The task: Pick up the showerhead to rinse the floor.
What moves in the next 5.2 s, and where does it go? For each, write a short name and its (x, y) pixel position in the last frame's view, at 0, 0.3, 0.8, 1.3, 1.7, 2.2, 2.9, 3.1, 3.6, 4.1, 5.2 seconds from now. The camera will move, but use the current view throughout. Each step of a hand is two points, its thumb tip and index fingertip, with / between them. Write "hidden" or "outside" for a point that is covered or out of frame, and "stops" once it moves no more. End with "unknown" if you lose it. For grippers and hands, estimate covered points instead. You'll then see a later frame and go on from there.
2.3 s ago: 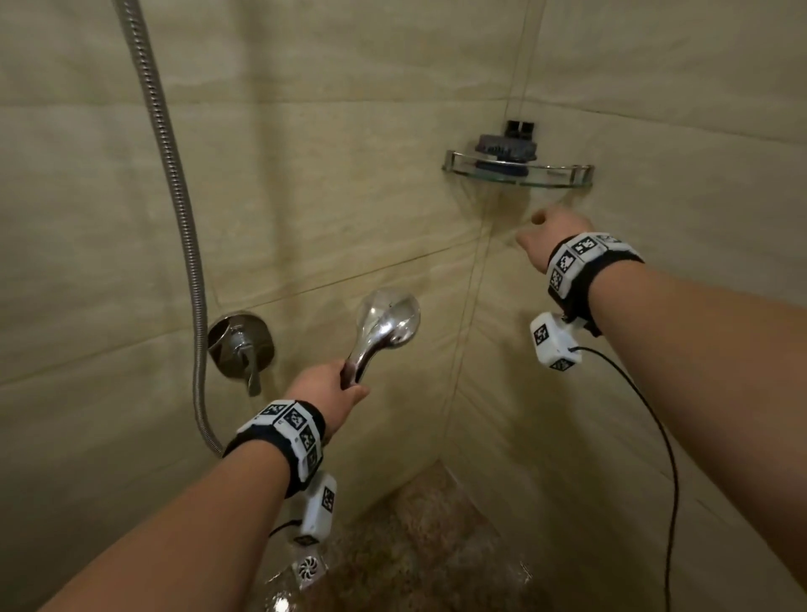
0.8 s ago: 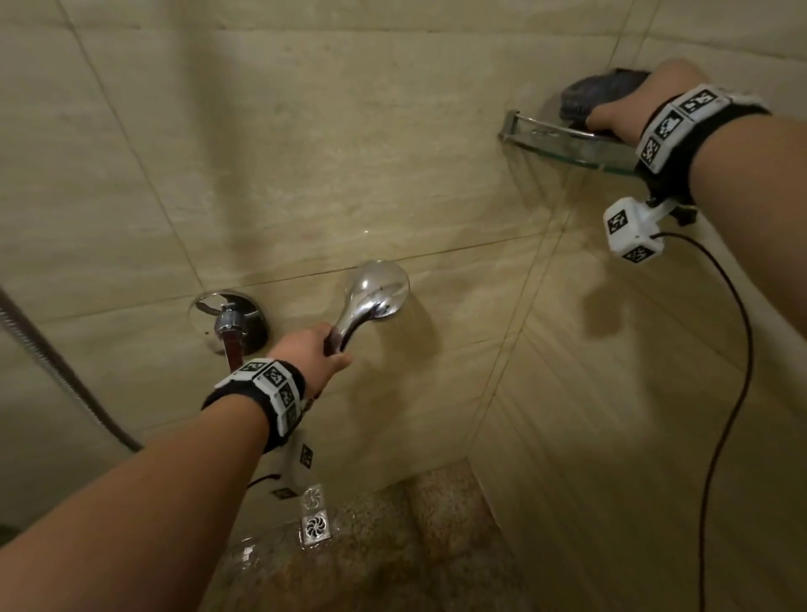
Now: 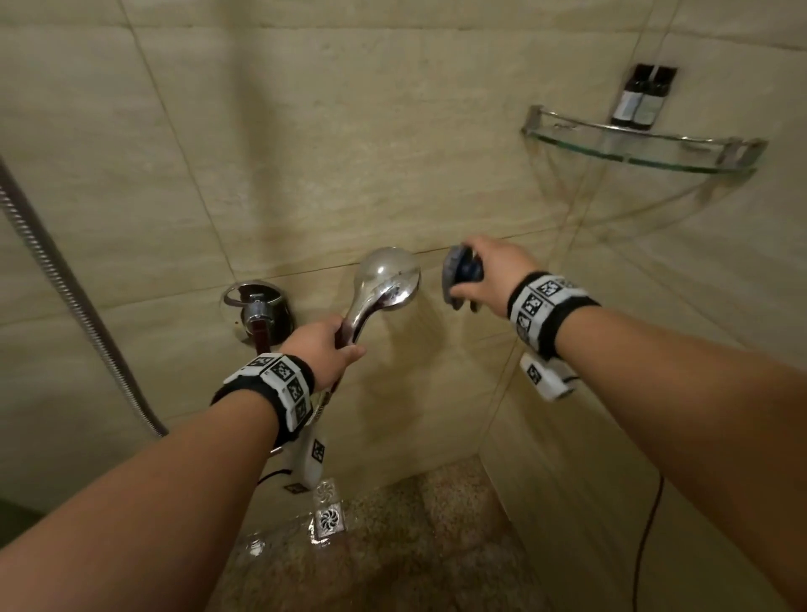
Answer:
chrome handheld showerhead: (377, 290) (381, 296) (397, 301) (402, 307) (412, 291) (435, 228) (422, 214) (421, 218) (444, 214) (520, 123) (366, 304)
dark blue scrub brush: (460, 275) (442, 315) (449, 315) (461, 311) (481, 296) (572, 144) (638, 99) (626, 102) (627, 108) (637, 112) (637, 112)
left hand: (364, 346)/(349, 345) (366, 353)/(352, 348) (375, 359)/(363, 353) (381, 362)/(367, 354) (393, 346)/(379, 340) (428, 290)/(413, 294) (420, 275)/(405, 280) (419, 280)/(405, 284) (441, 277)/(424, 281) (518, 203)/(498, 195) (345, 358)/(325, 359)
right hand: (451, 294)/(463, 250) (447, 330)/(450, 284) (451, 333)/(452, 281) (462, 326)/(471, 277) (486, 306)/(489, 268) (576, 152)/(600, 108) (643, 113)/(681, 85) (635, 118)/(668, 89) (660, 121)/(670, 102) (696, 115)/(714, 79) (444, 310)/(459, 319)

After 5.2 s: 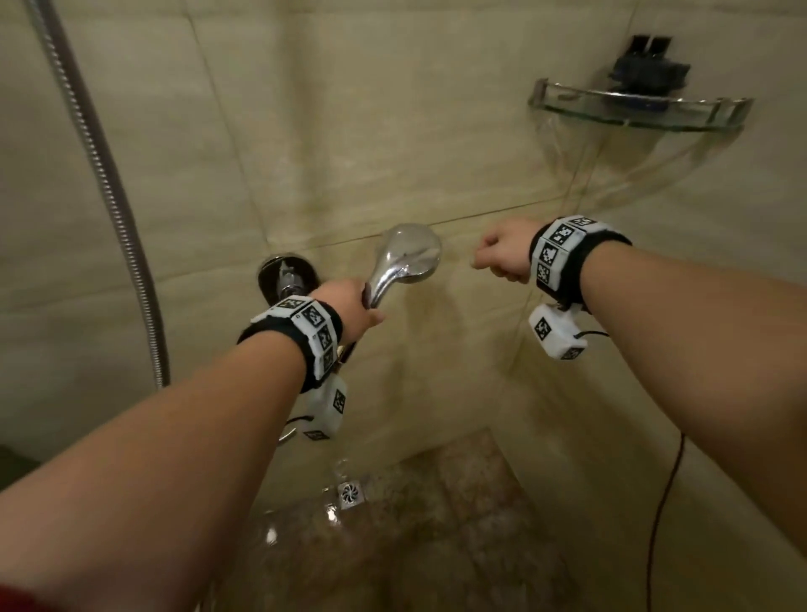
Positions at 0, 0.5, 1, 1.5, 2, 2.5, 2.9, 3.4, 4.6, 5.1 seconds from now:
chrome handheld showerhead: (398, 262) (310, 260) (232, 225) (192, 278) (176, 310) (278, 266) (366, 269) (295, 296) (237, 297) (236, 301)
chrome faucet lever: (290, 283) (290, 283) (290, 283) (289, 300) (288, 304) (284, 297) (280, 290) hidden (272, 296) (272, 297)
left hand: (381, 313)/(364, 312) (282, 308)/(273, 301) (214, 286)/(194, 286) (179, 334)/(163, 337) (163, 359)/(145, 361) (267, 315)/(264, 313) (349, 319)/(338, 308) (282, 345)/(272, 332) (231, 345)/(218, 341) (229, 348)/(218, 344)
right hand: (467, 266)/(481, 273) (348, 281)/(360, 292) (296, 337)/(303, 340) (271, 316)/(283, 319) (275, 318)/(293, 322) (319, 261)/(330, 263) (401, 260)/(412, 277) (346, 296)/(343, 320) (299, 271)/(284, 318) (303, 272)/(286, 324)

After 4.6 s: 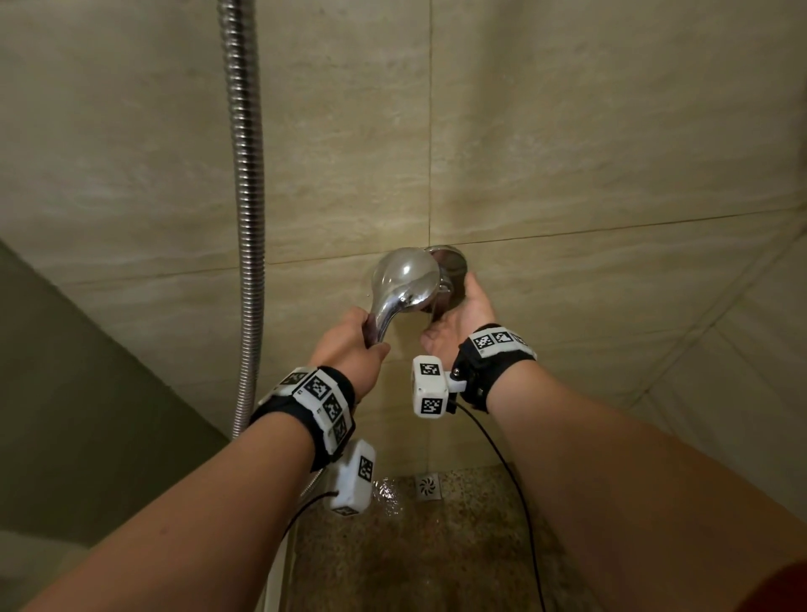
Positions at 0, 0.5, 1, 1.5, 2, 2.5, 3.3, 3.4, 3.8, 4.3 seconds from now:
chrome handheld showerhead: (398, 289) (396, 293) (429, 286) (590, 257) (753, 175) (723, 89) (754, 81) (768, 57) outside hidden
left hand: (386, 340)/(375, 333) (383, 342)/(374, 336) (416, 332)/(407, 322) (562, 310)/(557, 296) (687, 311)/(663, 284) (614, 259)/(610, 250) (627, 247)/(630, 244) (636, 229)/(634, 228) (726, 51)/(710, 64) outside
right hand: (463, 268)/(428, 313) (466, 270)/(430, 321) (471, 289)/(460, 307) (581, 279)/(569, 276) (713, 174)/(716, 179) (774, 97)/(745, 118) (699, 122)/(669, 143) (710, 105)/(686, 112) outside unknown

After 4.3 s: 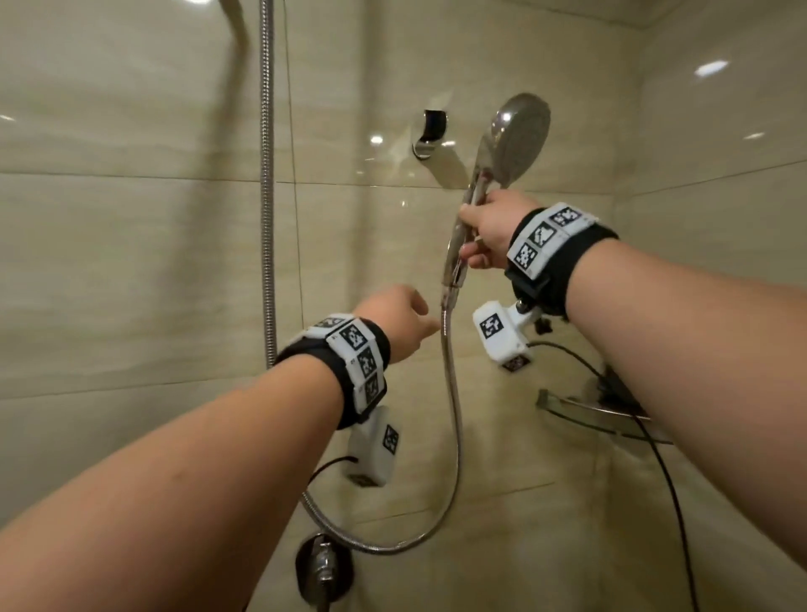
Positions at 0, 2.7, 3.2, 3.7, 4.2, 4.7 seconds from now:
chrome handheld showerhead: (488, 179) (431, 4) (450, 9) outside outside (459, 2)
left hand: (444, 316)/(427, 311) (427, 204)/(427, 207) (425, 208)/(430, 213) (426, 201)/(427, 205) (419, 209)/(423, 214) (419, 210)/(420, 215)
right hand: (462, 208)/(460, 219) (432, 22)/(431, 25) (441, 39)/(453, 32) (440, 27)/(451, 13) (438, 37)/(445, 32) (443, 37)/(449, 53)

